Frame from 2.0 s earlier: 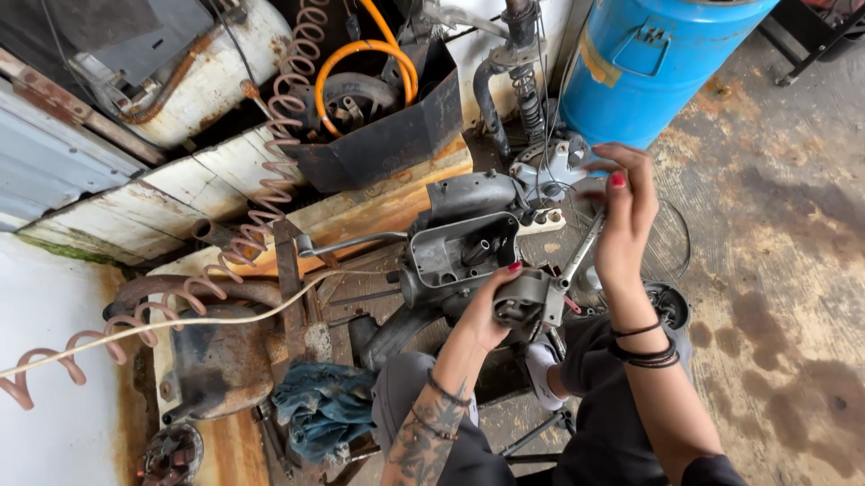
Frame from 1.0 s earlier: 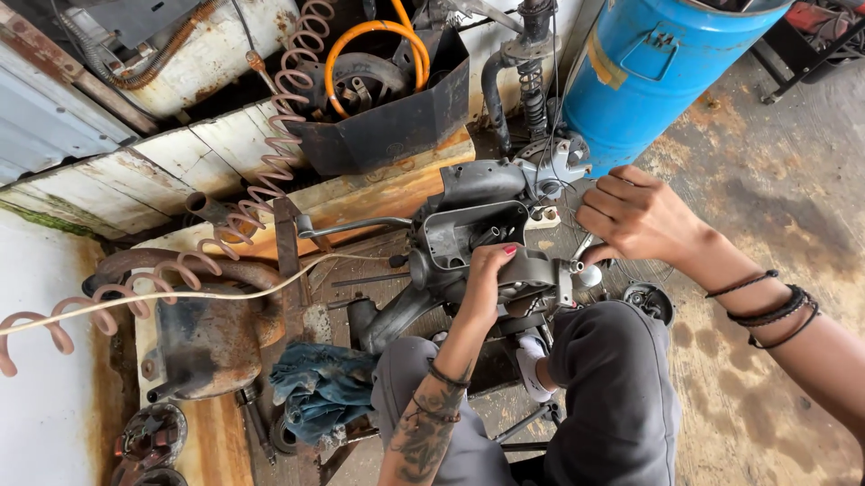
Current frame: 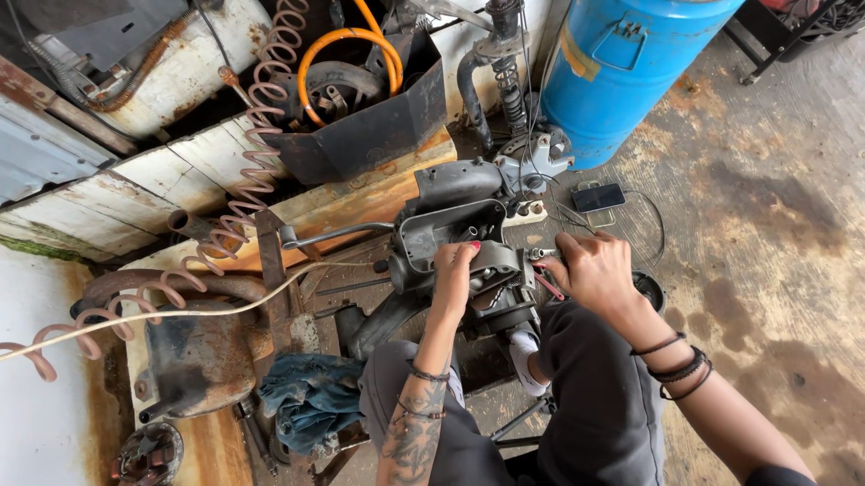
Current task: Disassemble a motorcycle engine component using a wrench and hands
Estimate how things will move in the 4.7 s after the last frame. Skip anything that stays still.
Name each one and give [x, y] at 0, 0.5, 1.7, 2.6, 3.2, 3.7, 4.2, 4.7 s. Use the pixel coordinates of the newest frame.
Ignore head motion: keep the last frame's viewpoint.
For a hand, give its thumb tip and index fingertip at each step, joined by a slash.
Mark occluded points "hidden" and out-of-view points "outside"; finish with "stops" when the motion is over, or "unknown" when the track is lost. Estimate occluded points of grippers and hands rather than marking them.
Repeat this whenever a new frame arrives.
gray metal carburetor: [497, 271] [513, 266] [516, 294] [519, 304] [517, 305] [522, 301] [539, 296] [510, 287]
silver metal wrench: [556, 252] [575, 240] [585, 258] [590, 277] [599, 282] [601, 279] [611, 278] [690, 216]
left hand: [477, 248]/[484, 255] [528, 271]/[532, 247] [517, 284]/[535, 271] [520, 294]/[545, 286] [519, 298]/[544, 291] [526, 292]/[544, 283] [549, 296]/[550, 285] [508, 286]/[532, 267]
right hand: [537, 263]/[568, 257] [553, 256]/[581, 244] [570, 270]/[594, 259] [575, 292]/[582, 270] [574, 296]/[604, 279] [577, 288]/[613, 275] [592, 292]/[614, 273] [690, 217]/[664, 229]

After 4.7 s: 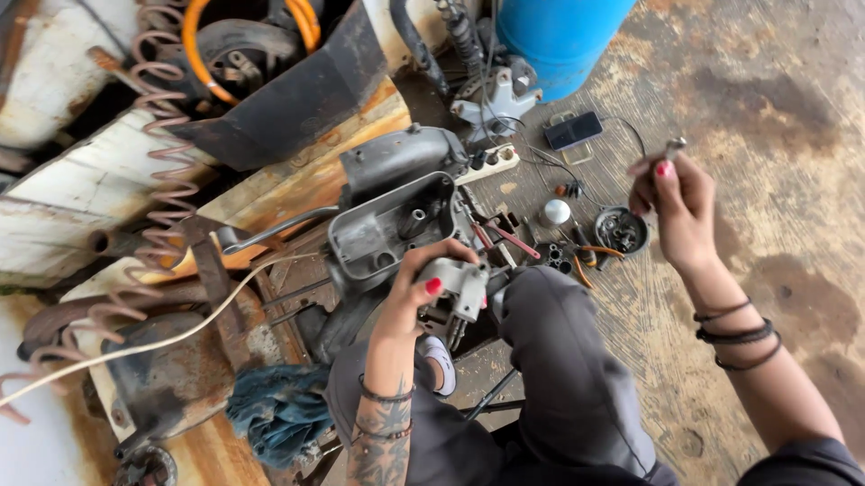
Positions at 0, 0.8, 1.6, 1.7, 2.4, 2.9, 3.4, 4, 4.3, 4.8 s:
gray metal carburetor: [456, 288] [405, 251] [380, 247] [381, 251] [379, 245] [394, 245] [415, 242] [412, 249] [410, 247] [406, 245]
silver metal wrench: [662, 162] [611, 227] [374, 137] [389, 130] [492, 193] [484, 220] [495, 208] [496, 215] [486, 187] [504, 217]
left hand: [450, 291]/[480, 257] [346, 243]/[393, 205] [375, 250]/[367, 214] [392, 251]/[373, 220] [402, 238]/[374, 213] [414, 240]/[393, 211] [437, 237]/[417, 212] [430, 246]/[417, 216] [427, 244]/[411, 216] [425, 241]/[405, 215]
right hand: [662, 164]/[633, 179] [592, 231]/[593, 232] [361, 159]/[366, 150] [365, 143]/[364, 135] [435, 219]/[439, 207] [436, 233]/[435, 230] [451, 236]/[464, 220] [459, 241]/[442, 229] [460, 255]/[471, 194] [505, 226]/[487, 205]

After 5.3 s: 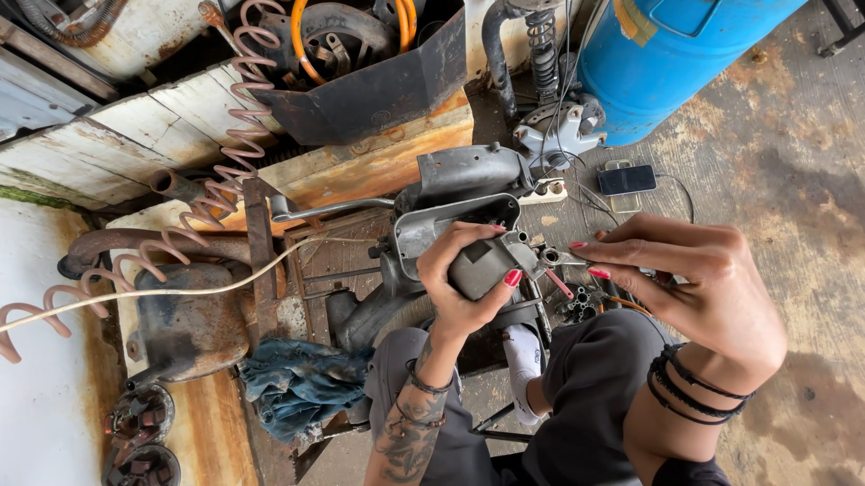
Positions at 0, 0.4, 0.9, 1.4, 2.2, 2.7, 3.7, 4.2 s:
silver metal wrench: [600, 263] [605, 267] [606, 277] [611, 276] [611, 277] [606, 267] stops
right hand: [602, 271]/[580, 251] [609, 277]/[585, 256] [607, 285]/[583, 266] [606, 289]/[584, 267] [603, 288]/[582, 267] [604, 279]/[584, 254] [609, 272]/[591, 257] [611, 279]/[593, 269]

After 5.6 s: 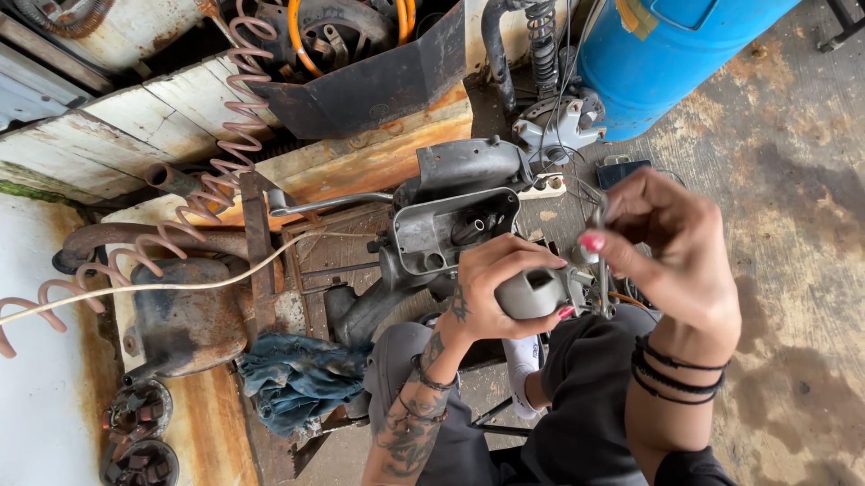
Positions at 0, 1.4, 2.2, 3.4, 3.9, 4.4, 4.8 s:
gray metal carburetor: [539, 292] [462, 236] [485, 252] [464, 233] [523, 275] [475, 237] [520, 279]
silver metal wrench: [601, 257] [567, 215] [585, 219] [554, 239] [572, 225] [509, 288] [587, 237]
left hand: [568, 308]/[560, 264] [478, 232]/[465, 210] [510, 256]/[495, 225] [488, 232]/[472, 210] [552, 295]/[543, 252] [507, 239]/[487, 209] [550, 300]/[546, 256]
right hand: [586, 240]/[605, 225] [580, 221]/[594, 210] [598, 188]/[598, 166] [549, 264]/[556, 253] [554, 205]/[559, 162] [513, 279]/[520, 280] [567, 191]/[573, 150]

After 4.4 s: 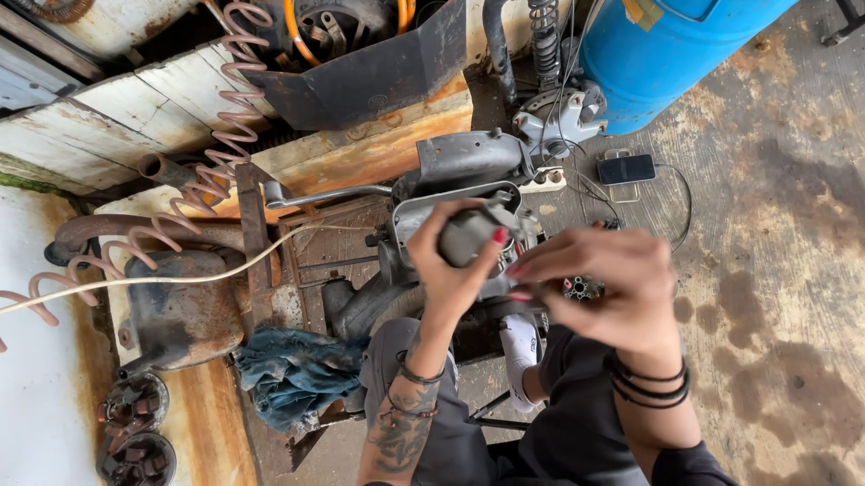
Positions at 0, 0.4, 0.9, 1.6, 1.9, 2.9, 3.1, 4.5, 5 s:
gray metal carburetor: [476, 234] [522, 276] [504, 257] [469, 232] [534, 277] [449, 231] [505, 267] [538, 272] [482, 248]
silver metal wrench: [511, 286] [590, 234] [537, 282] [545, 278] [582, 230] [551, 236] [543, 260] [581, 214] [593, 201]
left hand: [508, 235]/[489, 205] [552, 298]/[548, 253] [538, 262]/[518, 226] [494, 227]/[475, 206] [566, 293]/[559, 254] [472, 221]/[449, 202] [540, 269]/[518, 231] [564, 283]/[550, 244] [514, 247]/[485, 218]
right hand: [515, 277]/[523, 278] [570, 186]/[577, 145] [519, 282]/[521, 277] [530, 295]/[543, 261] [546, 197]/[559, 169] [562, 228]/[577, 231] [507, 261]/[516, 245] [550, 180]/[559, 169] [598, 143]/[619, 135]

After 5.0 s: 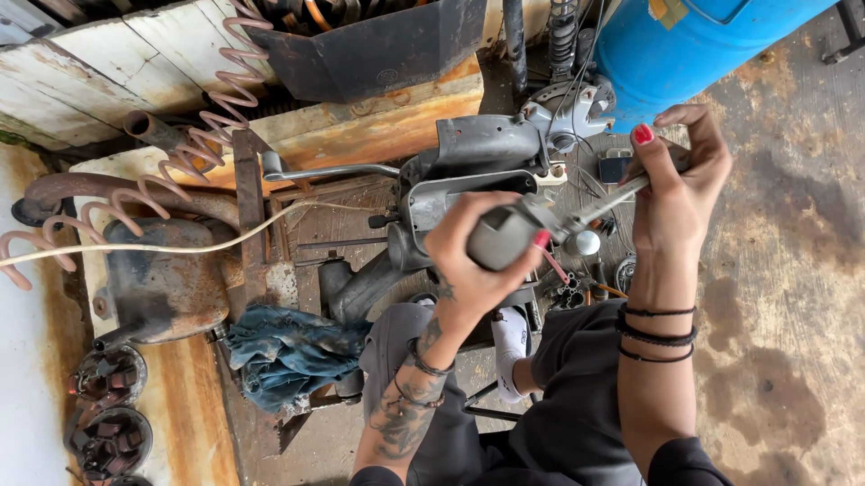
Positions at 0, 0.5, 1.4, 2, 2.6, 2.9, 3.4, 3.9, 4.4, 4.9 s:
gray metal carburetor: [511, 234] [542, 263] [530, 252] [541, 255] [558, 265] [561, 264] [560, 267] [509, 238] [481, 214] [541, 249]
silver metal wrench: [622, 194] [606, 233] [632, 215] [606, 235] [629, 204] [613, 216] [608, 220] [616, 223] [555, 264] [590, 194]
left hand: [545, 235]/[516, 202] [573, 276]/[560, 234] [562, 259]/[539, 219] [571, 263]/[551, 224] [587, 271]/[575, 237] [587, 262]/[573, 232] [585, 271]/[570, 233] [544, 236]/[514, 205] [511, 202]/[476, 183] [570, 242]/[543, 214]
right hand: [635, 133]/[658, 127] [558, 218]/[586, 230] [644, 139]/[665, 181] [557, 216]/[590, 241] [602, 152]/[634, 213] [615, 146]/[628, 210] [637, 125]/[609, 181] [676, 156]/[637, 158] [560, 268]/[554, 266] [578, 184]/[583, 168]

